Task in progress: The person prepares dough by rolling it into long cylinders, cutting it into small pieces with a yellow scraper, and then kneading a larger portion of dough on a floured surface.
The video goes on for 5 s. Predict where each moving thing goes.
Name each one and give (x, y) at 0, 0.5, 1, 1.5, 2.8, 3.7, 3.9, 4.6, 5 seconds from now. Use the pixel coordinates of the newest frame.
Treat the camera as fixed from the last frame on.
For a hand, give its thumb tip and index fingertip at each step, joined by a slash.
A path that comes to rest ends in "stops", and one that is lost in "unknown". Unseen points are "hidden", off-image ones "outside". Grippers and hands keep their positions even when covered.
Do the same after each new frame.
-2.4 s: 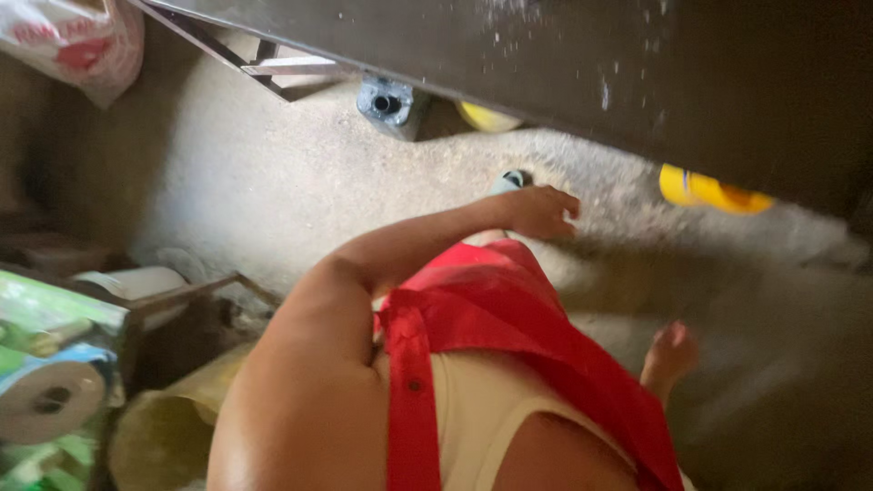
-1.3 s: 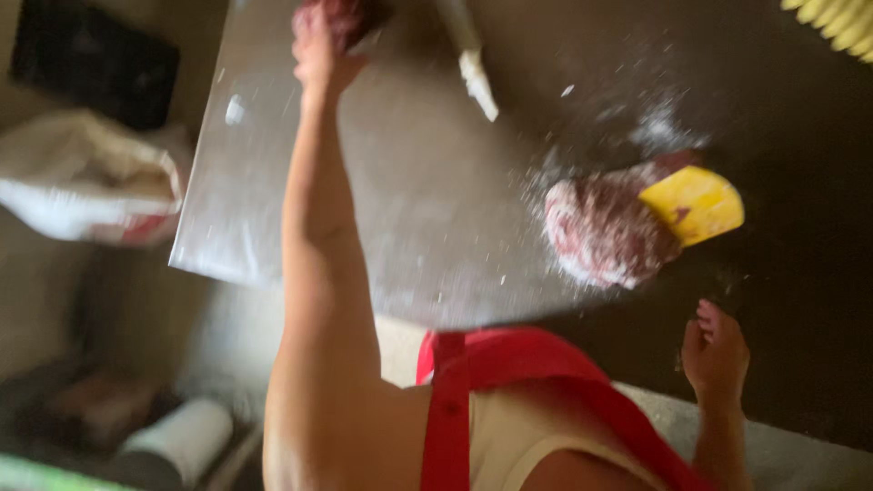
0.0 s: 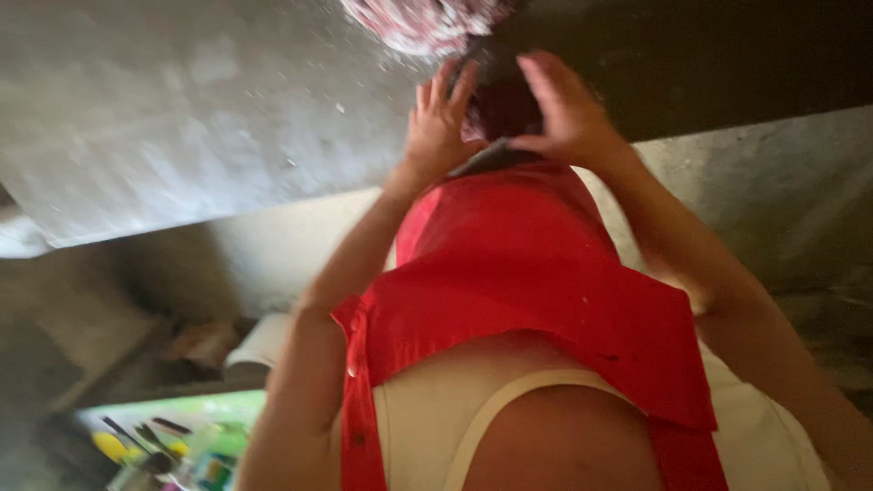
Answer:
dark red dough portion: (502, 109) (566, 62) (574, 66) (586, 69) outside (618, 55) (604, 63) (344, 116) (333, 116)
left hand: (483, 150)/(467, 71) (544, 66)/(562, 32) (556, 74)/(573, 26) (556, 90)/(580, 31) outside (587, 102)/(611, 41) (555, 90)/(574, 41) (343, 118)/(318, 76) (334, 124)/(308, 80)
right hand: (510, 143)/(527, 56) (576, 78)/(574, 42) (579, 79)/(590, 34) (582, 96)/(604, 39) unknown

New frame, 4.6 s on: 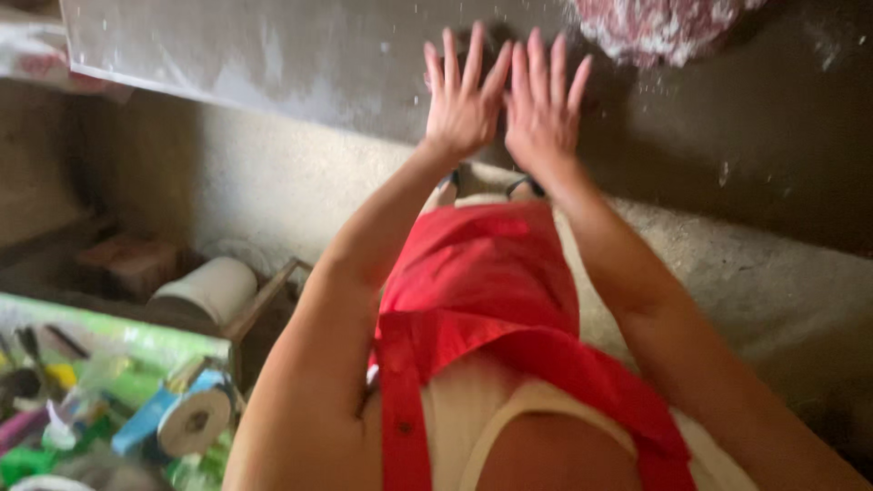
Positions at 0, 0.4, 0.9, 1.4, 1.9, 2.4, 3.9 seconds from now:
dark red dough portion: (505, 93) (500, 87) (507, 34) (494, 110) (462, 67) (376, 26) outside
left hand: (499, 95)/(508, 43) (492, 96)/(502, 41) (503, 9)/outside (520, 150)/(534, 101) (467, 106)/(460, 49) (351, 48)/outside outside
right hand: (502, 96)/(521, 48) (488, 115)/(514, 59) outside (544, 149)/(574, 105) (498, 81)/(488, 53) (409, 55)/(430, 24) outside

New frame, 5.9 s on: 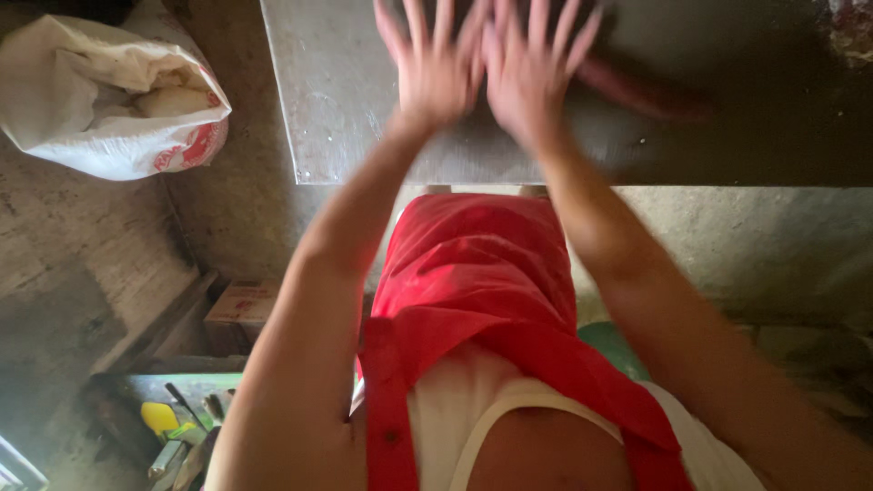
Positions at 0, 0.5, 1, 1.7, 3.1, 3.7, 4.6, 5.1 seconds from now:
dark red dough portion: (573, 65) (581, 88) (561, 88) (614, 36) (612, 43) (613, 62) (598, 87) (586, 75)
left hand: (477, 57)/(477, 8) (482, 178)/(481, 124) (617, 98)/(648, 59) (689, 8)/outside (620, 20)/outside unknown
right hand: (487, 34)/outside (490, 159)/(509, 102) (670, 88)/(670, 75) outside (690, 34)/outside (634, 77)/(650, 33) (475, 116)/(479, 65) (469, 70)/(489, 8)

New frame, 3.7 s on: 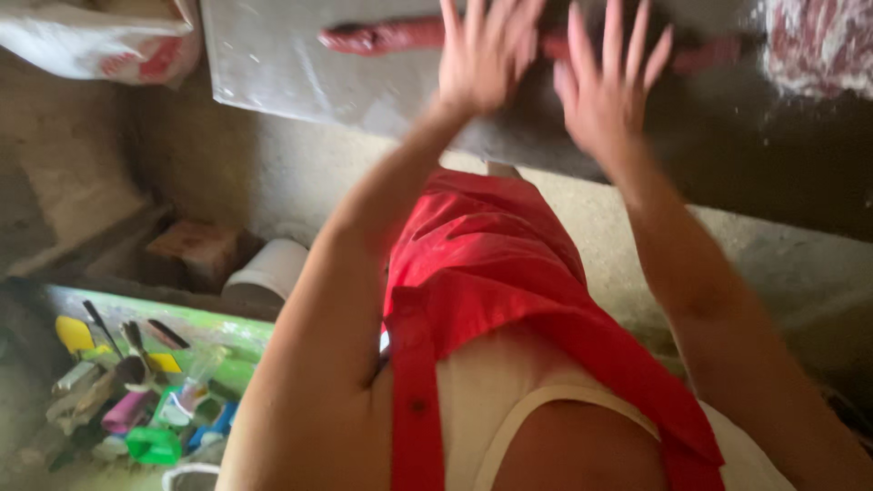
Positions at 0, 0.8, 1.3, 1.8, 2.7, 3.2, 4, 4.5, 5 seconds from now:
dark red dough portion: (543, 45) (512, 61) (507, 49) (512, 33) (508, 89) (544, 94) (544, 82) (507, 66) (513, 26)
right hand: (560, 65)/(581, 23) (394, 69)/(397, 13) (394, 20)/outside outside (520, 133)/(541, 94) (595, 176)/(639, 136) (580, 151)/(628, 105) (489, 81)/(502, 50) (470, 31)/outside

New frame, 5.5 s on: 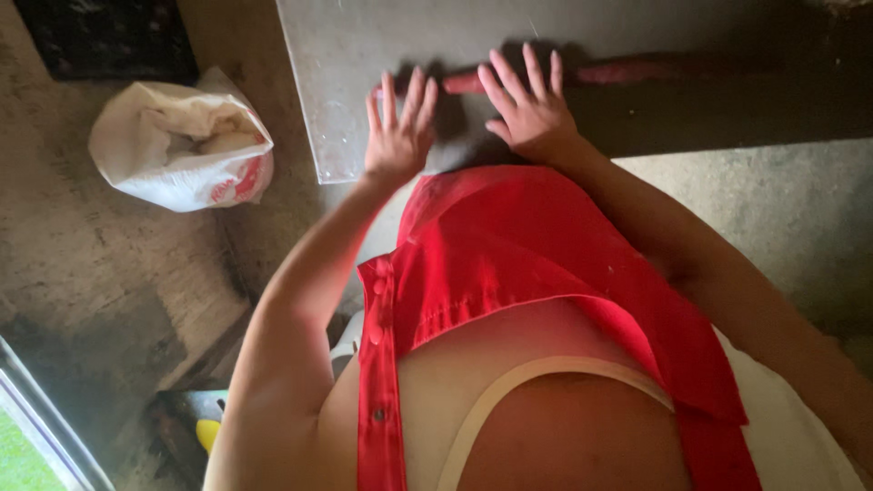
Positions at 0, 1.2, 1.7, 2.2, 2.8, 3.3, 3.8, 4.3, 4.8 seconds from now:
dark red dough portion: (573, 74) (567, 80) (580, 80) (554, 83) (588, 80) (530, 88) (528, 85) (538, 77) (553, 75)
yellow plastic dough scraper: hidden hidden hidden hidden outside (614, 27) (404, 110) (410, 109) (421, 101)
left hand: (433, 135)/(431, 84) (511, 125)/(501, 71) (637, 112)/(641, 60) (710, 80)/(718, 65) (606, 85)/(597, 44) (408, 119)/(396, 90) (402, 113)/(396, 94) (406, 120)/(400, 89) (411, 107)/(408, 86)
right hand: (489, 123)/(486, 70) (697, 91)/(712, 43) unknown

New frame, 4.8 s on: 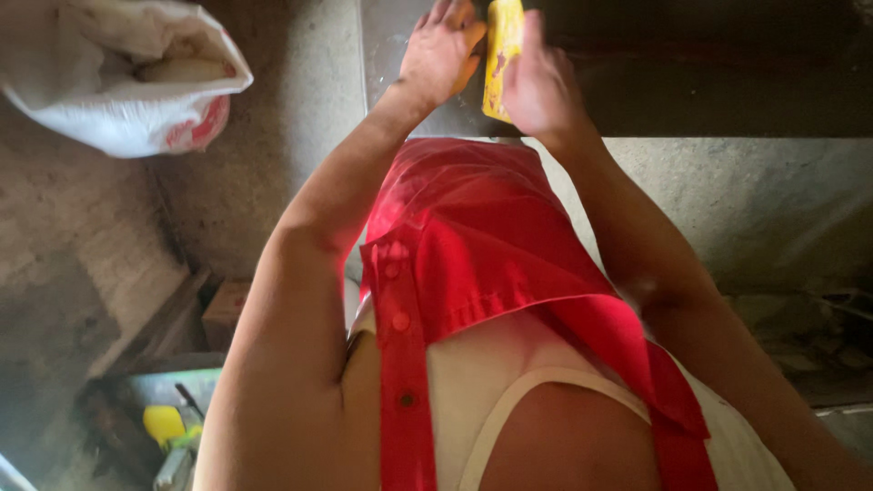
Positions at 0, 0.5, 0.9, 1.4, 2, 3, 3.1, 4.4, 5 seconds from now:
dark red dough portion: (641, 49) (651, 49) (666, 58) (685, 56) (685, 56) (685, 56) (685, 56) (685, 56) (654, 53)
yellow plastic dough scraper: (502, 59) (505, 66) (523, 74) (565, 17) outside outside outside outside (547, 55)
small dark red dough pieces: hidden hidden hidden (475, 49) (523, 54) hidden hidden hidden hidden
small dark red dough pieces: hidden hidden hidden outside (448, 50) hidden hidden hidden hidden
left hand: (473, 63)/(477, 38) (488, 62)/(491, 34) (501, 63)/(506, 32) (425, 30)/outside (465, 41)/(468, 28) unknown
right hand: (510, 67)/(526, 30) (508, 74)/(530, 29) (530, 75)/(552, 37) (607, 7)/(620, 15) (544, 44)/(534, 32) unknown

